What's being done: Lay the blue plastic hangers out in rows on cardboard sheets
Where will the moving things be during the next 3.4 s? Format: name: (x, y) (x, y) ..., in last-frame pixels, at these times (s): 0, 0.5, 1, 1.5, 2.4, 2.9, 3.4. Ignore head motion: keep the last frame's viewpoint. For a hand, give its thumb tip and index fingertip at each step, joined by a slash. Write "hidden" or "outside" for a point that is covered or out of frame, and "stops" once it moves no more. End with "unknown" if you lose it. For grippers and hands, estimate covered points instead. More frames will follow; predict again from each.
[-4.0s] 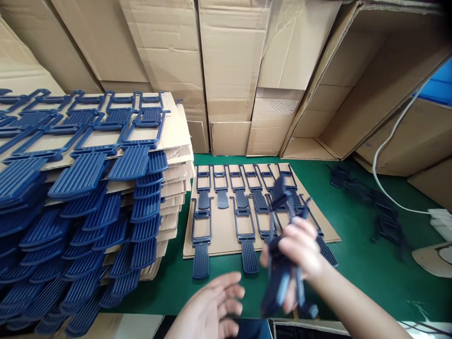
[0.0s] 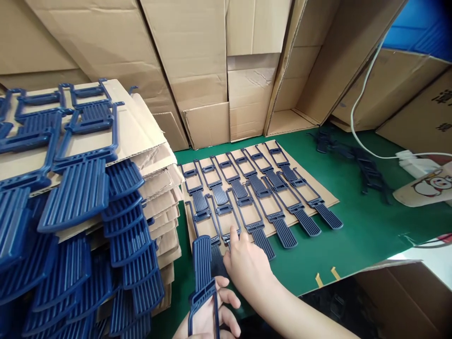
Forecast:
blue plastic hanger: (203, 292) (231, 290) (357, 168) (365, 160) (368, 171) (368, 171) hidden
cardboard sheet with rows of hangers: (254, 193) (254, 193) (254, 193) (257, 195) (262, 191) (279, 185) (282, 189)
right hand: (236, 249)/(233, 227) (238, 276)/(218, 256) (344, 182)/(360, 176) (347, 171)/(365, 166) (320, 176)/(317, 178) unknown

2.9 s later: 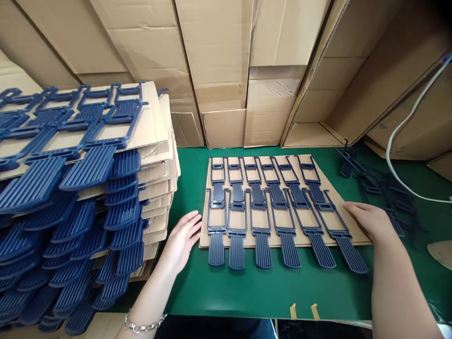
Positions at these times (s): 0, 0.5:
left hand: (194, 218)/(197, 212) (210, 222)/(209, 212)

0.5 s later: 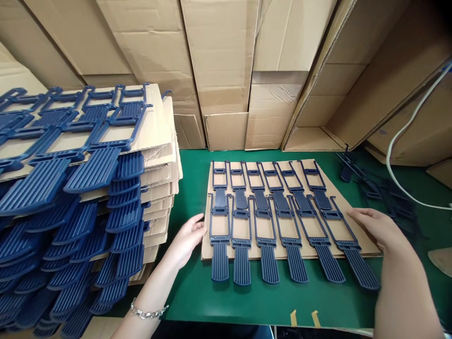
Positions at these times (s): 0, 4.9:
cardboard sheet with rows of hangers: (284, 207) (75, 114)

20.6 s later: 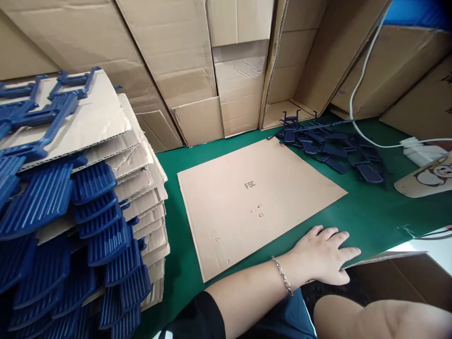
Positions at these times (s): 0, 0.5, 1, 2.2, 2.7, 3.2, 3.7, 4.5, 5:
blue plastic hanger: hidden hidden hidden (283, 129) (228, 176) (225, 182) (206, 187) (193, 185) (193, 185)
blue plastic hanger: hidden hidden hidden hidden hidden (304, 145) (295, 140) (229, 182) (227, 183)
left hand: (348, 269)/(357, 249) (352, 270)/(356, 252) (294, 230)/(281, 207) (285, 233)/(276, 206) (239, 196)/(235, 183) (249, 205)/(243, 193) (212, 207)/(214, 194) (214, 203)/(204, 192) (201, 209)/(202, 193)

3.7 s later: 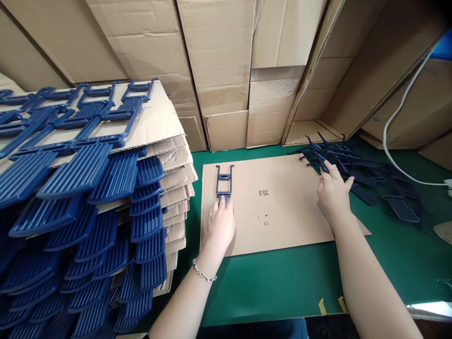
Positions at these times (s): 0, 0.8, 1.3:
blue plastic hanger: (224, 190) (213, 186) (212, 186)
blue plastic hanger: (320, 160) (247, 190) (244, 190)
left hand: (227, 210)/(230, 198) (229, 207)/(221, 195) (217, 210)/(219, 195)
right hand: (323, 179)/(313, 173) (265, 202)/(259, 199) (260, 212)/(249, 205)

